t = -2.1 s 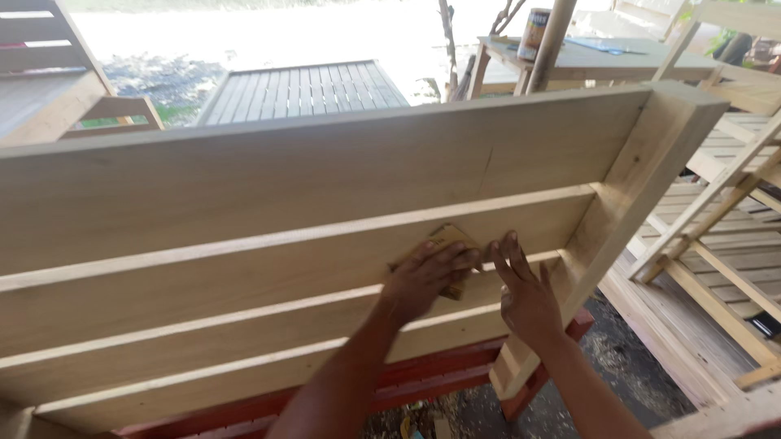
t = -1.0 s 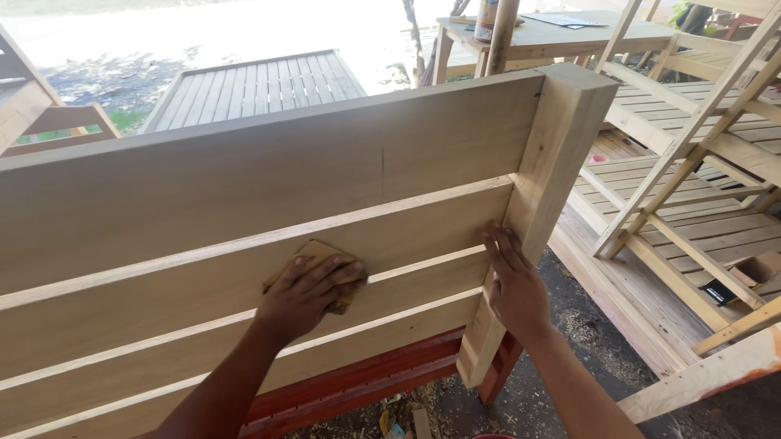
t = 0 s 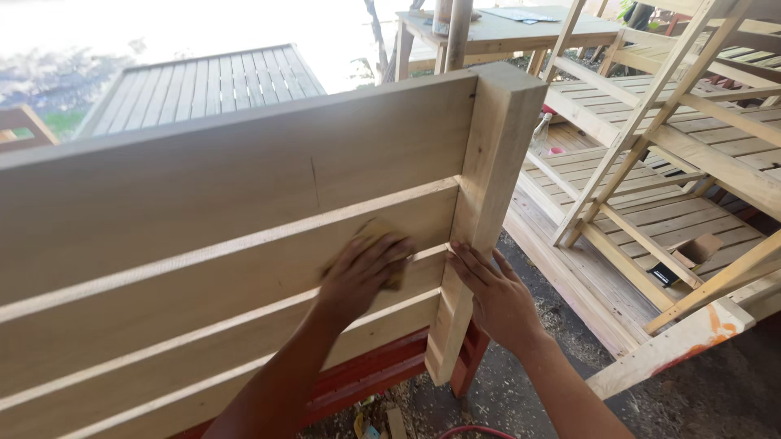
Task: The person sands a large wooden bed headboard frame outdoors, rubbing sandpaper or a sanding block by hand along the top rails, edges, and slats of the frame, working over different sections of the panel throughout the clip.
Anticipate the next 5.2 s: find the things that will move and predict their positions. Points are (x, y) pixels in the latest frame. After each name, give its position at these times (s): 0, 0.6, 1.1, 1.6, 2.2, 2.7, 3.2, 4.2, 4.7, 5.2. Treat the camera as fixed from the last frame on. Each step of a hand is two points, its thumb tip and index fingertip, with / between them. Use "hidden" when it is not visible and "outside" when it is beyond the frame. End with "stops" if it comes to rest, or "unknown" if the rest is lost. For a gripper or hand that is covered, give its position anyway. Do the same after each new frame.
tan and black sandpaper sheet: (372, 252) (335, 265) (360, 244) (455, 195) (440, 219) (442, 228) (452, 202) (471, 215) (418, 221) (464, 220)
left hand: (379, 273)/(405, 253) (356, 293)/(378, 268) (383, 306)/(385, 297) (346, 251)/(355, 229) (339, 264)/(354, 238) (340, 260)/(353, 235) (347, 256)/(357, 234) (358, 254)/(368, 232) (355, 259)/(363, 238) (241, 315)/(250, 283)
right hand: (479, 288)/(449, 254) (437, 293)/(446, 254) (377, 298)/(371, 265) (450, 252)/(453, 212) (429, 243)/(444, 213) (429, 254)/(447, 225) (416, 231)/(435, 200) (439, 234)/(466, 214) (382, 239)/(400, 216) (422, 236)/(449, 237)

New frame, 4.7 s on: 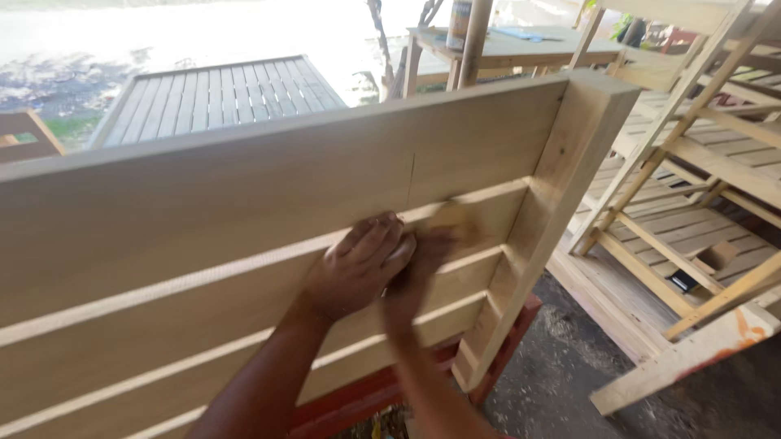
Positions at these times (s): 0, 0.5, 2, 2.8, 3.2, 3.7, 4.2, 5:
tan and black sandpaper sheet: (447, 228) (490, 227) (485, 250) (445, 263) (433, 267) (427, 274) (423, 279) (459, 261)
left hand: (392, 264)/(401, 243) (273, 322)/(282, 289) (277, 314)/(281, 286) (285, 304)/(288, 278) (345, 293)/(367, 268) (364, 284)/(385, 259) (361, 285)/(376, 266) (327, 298)/(345, 279)
right hand: (411, 246)/(428, 223) (449, 243)/(473, 245) (470, 242)/(480, 238) (448, 254)/(465, 242) (439, 262)/(455, 252) (427, 257)/(452, 247) (411, 267)/(433, 259) (449, 248)/(466, 239)

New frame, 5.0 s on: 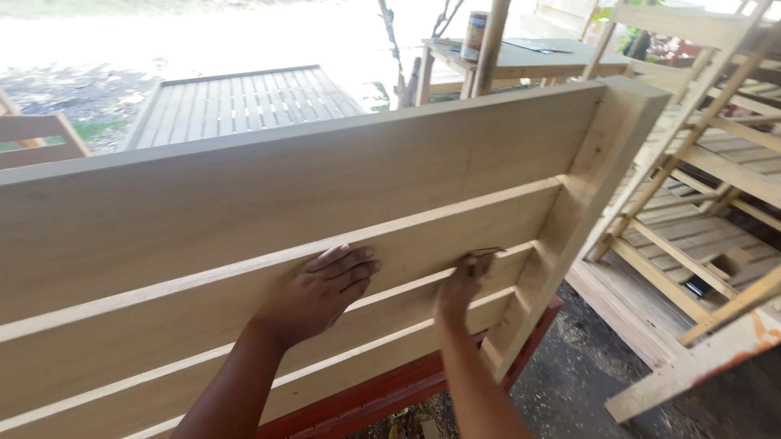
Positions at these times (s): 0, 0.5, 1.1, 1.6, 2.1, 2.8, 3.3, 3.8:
tan and black sandpaper sheet: (478, 262) (439, 273) (357, 336) (282, 394) (302, 359) (294, 308) (325, 303) (365, 294)
left hand: (356, 293)/(373, 275) (340, 298)/(352, 280) (283, 310)/(283, 295) (190, 417)/(240, 378) (291, 363)/(311, 349) (300, 304)/(299, 301) (308, 291)/(301, 282) (361, 282)/(359, 279)
right hand: (469, 249)/(485, 241) (433, 262)/(455, 252) (242, 354)/(252, 328) (290, 350)/(288, 358) (326, 320)/(328, 313) (398, 247)/(384, 266) (417, 259)/(397, 271) (509, 254)/(484, 257)

